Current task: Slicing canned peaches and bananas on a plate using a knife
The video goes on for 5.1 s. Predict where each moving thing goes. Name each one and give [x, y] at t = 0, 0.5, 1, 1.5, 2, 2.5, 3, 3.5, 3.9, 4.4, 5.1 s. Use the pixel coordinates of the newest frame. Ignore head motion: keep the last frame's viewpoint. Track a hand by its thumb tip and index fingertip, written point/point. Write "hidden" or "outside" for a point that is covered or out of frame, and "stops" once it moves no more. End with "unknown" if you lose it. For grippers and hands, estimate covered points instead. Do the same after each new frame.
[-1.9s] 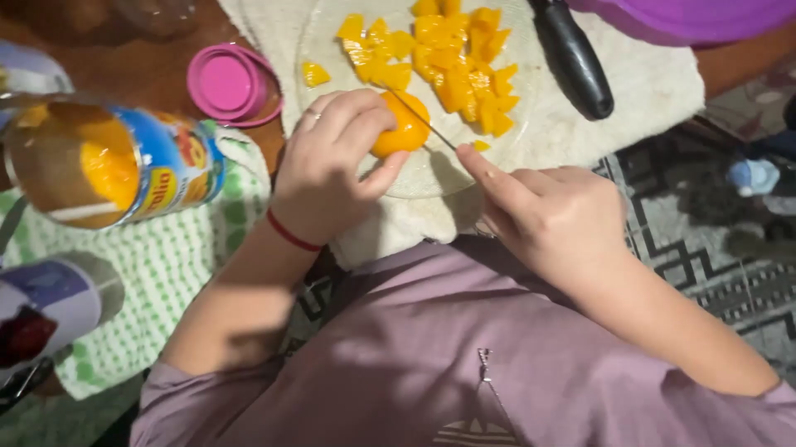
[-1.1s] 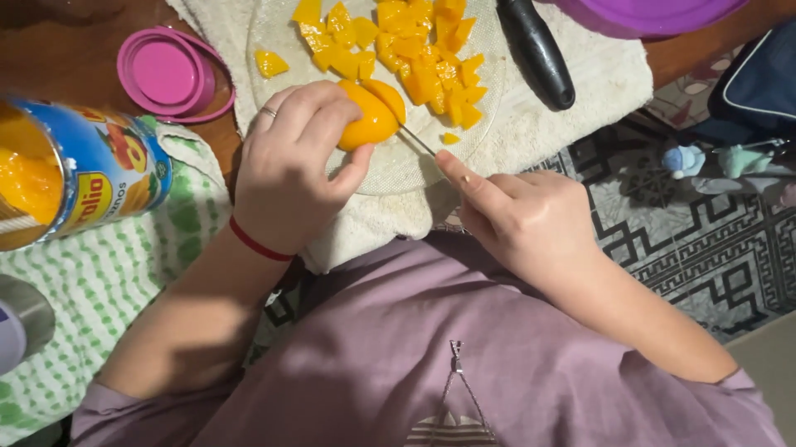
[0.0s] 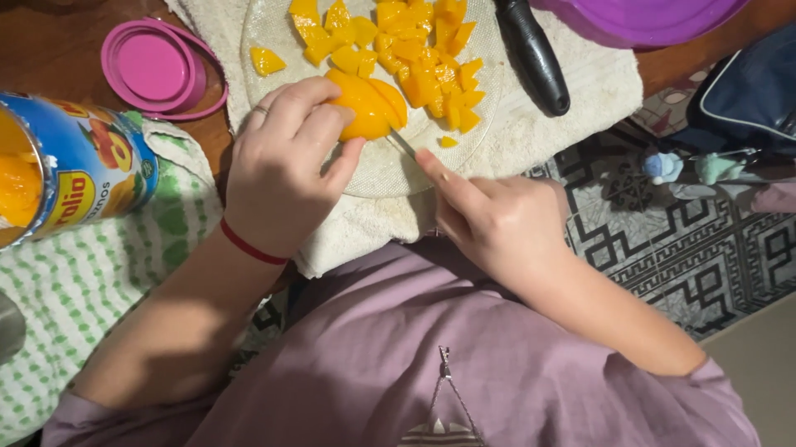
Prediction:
small knife with dark handle: [412, 151] [397, 140] [428, 171] [383, 145] [422, 172] [387, 156] [424, 183] [487, 188] [438, 166] [426, 134] [404, 134]
canned peach half: [366, 107] [364, 111] [366, 109] [365, 109] [364, 108] [363, 108] [369, 106] [386, 117] [376, 142] [364, 122] [373, 124]
left hand: [347, 133]/[343, 126] [351, 141]/[338, 127] [351, 142]/[342, 123] [352, 141]/[340, 127] [345, 142]/[338, 127] [345, 141]/[334, 125] [346, 138]/[336, 124] [331, 110]/[416, 82] [382, 173]/[367, 112] [393, 149]/[337, 95] [388, 136]/[357, 108]
right hand: [438, 193]/[426, 155] [441, 175]/[412, 145] [467, 200]/[440, 175] [425, 176]/[391, 148] [467, 200]/[432, 176] [430, 186]/[396, 160] [465, 214]/[435, 183] [524, 229]/[500, 194] [474, 208]/[451, 172] [464, 176]/[438, 139] [437, 179]/[414, 139]

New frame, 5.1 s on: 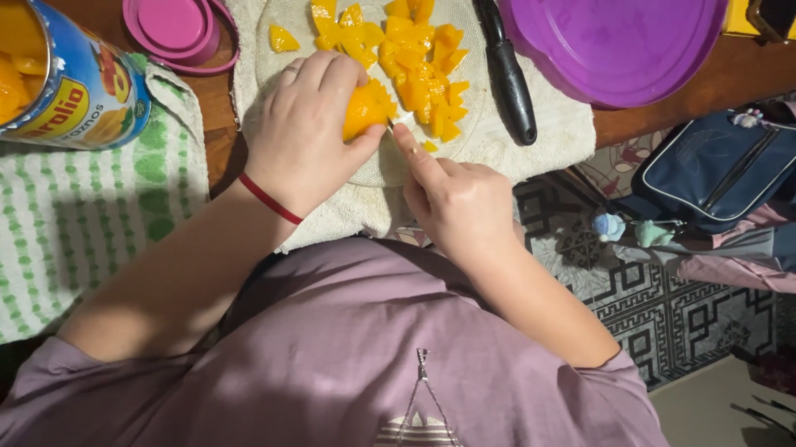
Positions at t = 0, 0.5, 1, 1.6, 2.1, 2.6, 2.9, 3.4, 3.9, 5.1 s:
small knife with dark handle: [392, 125] [420, 170] [423, 168] [386, 127] [395, 154] [400, 141] [383, 135] [391, 160] [396, 151] [381, 149]
left hand: [377, 124]/[355, 91] [364, 119]/[359, 80] [359, 132]/[340, 107] [365, 127]/[343, 98] [363, 126]/[342, 90] [357, 135]/[334, 86] [357, 133]/[330, 97] [358, 133]/[333, 93] [356, 138]/[322, 100] [342, 125]/[321, 110]
right hand: [414, 174]/[400, 130] [445, 212]/[429, 172] [449, 210]/[430, 171] [413, 171]/[392, 131] [420, 195]/[404, 155] [434, 182]/[408, 148] [414, 173]/[391, 138] [421, 195]/[400, 163] [435, 189]/[406, 155] [421, 187]/[391, 154]

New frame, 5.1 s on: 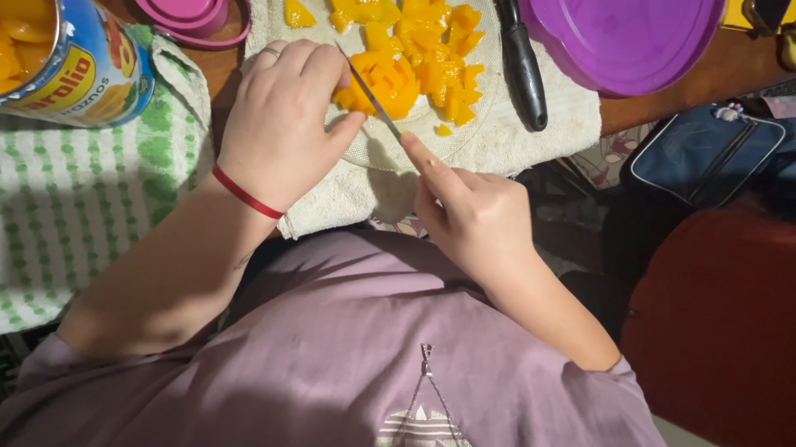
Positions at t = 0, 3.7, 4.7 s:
small knife with dark handle: [397, 133] [415, 115] [441, 145]
canned peach half: [374, 86] [401, 63] [411, 61]
canned peach half: hidden [237, 132] [367, 102]
left hand: [355, 109]/[335, 92] [223, 155]/[246, 112] [358, 130]/[362, 92]
right hand: [435, 173]/[408, 138] [447, 159]/[430, 116] [469, 186]/[454, 148]

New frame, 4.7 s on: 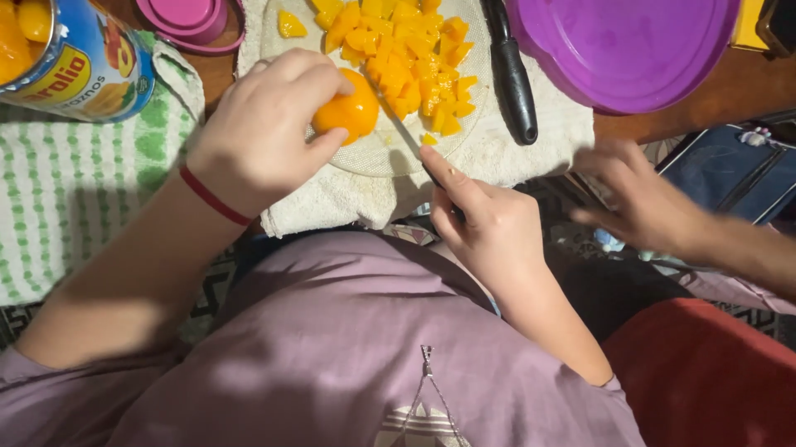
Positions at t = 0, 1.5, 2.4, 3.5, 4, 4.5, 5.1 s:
small knife with dark handle: [417, 150] [405, 149] [400, 152] [376, 141] [380, 135] [374, 151] [353, 138]
canned peach half: [345, 106] [350, 107] [355, 110] [352, 108] [352, 104] [356, 110] [360, 114]
left hand: [336, 132]/[341, 95] [355, 133]/[343, 103] [360, 142]/[341, 100] [338, 135]/[326, 113] [330, 133]/[318, 116] [328, 123]/[324, 113] [333, 136]/[320, 108]
right hand: [446, 192]/[427, 153] [435, 186]/[416, 150] [428, 191]/[408, 153] [405, 181]/[383, 141] [412, 180]/[387, 139] [405, 194]/[380, 153] [381, 182]/[360, 143]

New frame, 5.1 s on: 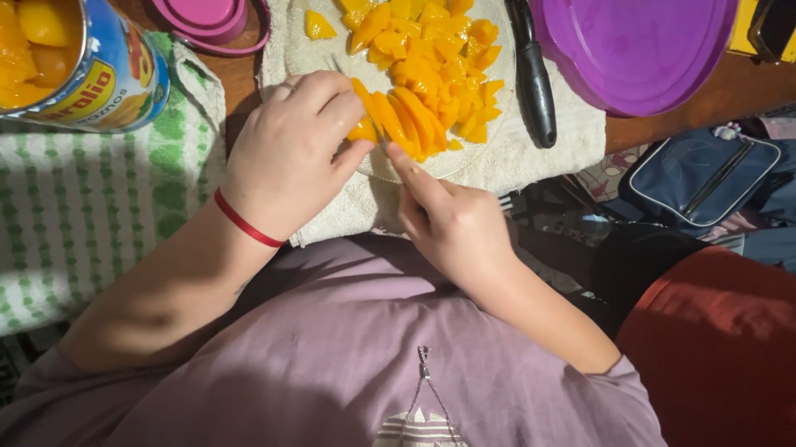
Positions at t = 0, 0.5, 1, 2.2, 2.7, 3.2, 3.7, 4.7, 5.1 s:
small knife with dark handle: [383, 144] [407, 160] [391, 156] [479, 199] [471, 190] [438, 145] [455, 196] [439, 145] [423, 132]
canned peach half: [392, 120] [389, 118] [387, 116] [399, 121] [394, 132] [376, 113] [373, 110] [391, 113] [390, 113]
left hand: [361, 142]/[352, 115] [359, 143]/[351, 113] [362, 147]/[344, 118] [340, 119]/[391, 87] [364, 141]/[408, 100] [382, 147]/[352, 78] [360, 137]/[363, 69] [406, 149]/[377, 93] [399, 134]/[380, 99]
right hand: [409, 188]/[393, 151] [431, 208]/[419, 165] [421, 195]/[401, 160] [508, 245]/[493, 203] [503, 230]/[483, 192] [458, 187]/[449, 146] [487, 229]/[469, 199] [466, 186]/[453, 148] [443, 180]/[433, 137]

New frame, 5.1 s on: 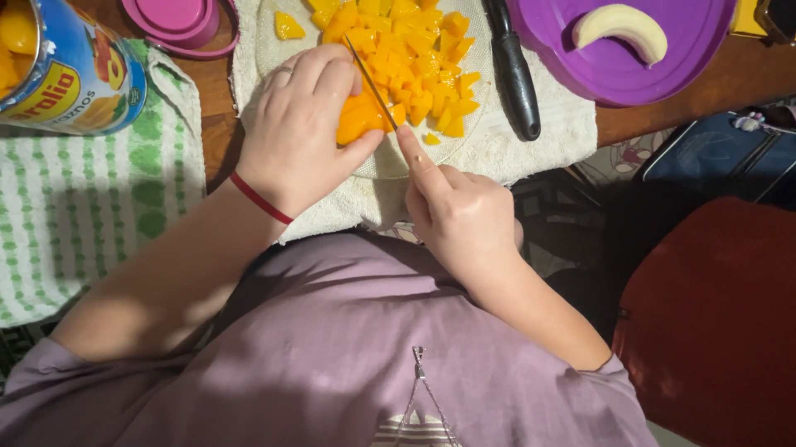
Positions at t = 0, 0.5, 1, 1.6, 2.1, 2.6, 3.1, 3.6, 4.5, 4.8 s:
small knife with dark handle: [396, 128] [426, 169] [422, 172] [415, 153] [419, 151] [423, 175] [417, 153] [437, 180] [432, 182] [412, 164]
canned peach half: [361, 109] [355, 97] [353, 97] [365, 98] [371, 97] [371, 96] [374, 98] [373, 96] [370, 100] [351, 103]
left hand: [373, 131]/[348, 96] [349, 125]/[335, 92] [348, 128]/[331, 106] [378, 125]/[344, 100] [383, 130]/[350, 105] [383, 122]/[350, 106] [382, 125]/[351, 108] [381, 119]/[350, 104] [382, 127]/[350, 103] [370, 143]/[349, 96]
right hand: [421, 175]/[404, 132] [457, 203]/[437, 171] [452, 207]/[433, 172] [444, 198]/[426, 156] [448, 196]/[429, 157] [451, 221]/[432, 179] [445, 203]/[427, 157] [473, 229]/[449, 183] [474, 233]/[445, 185] [446, 209]/[421, 164]

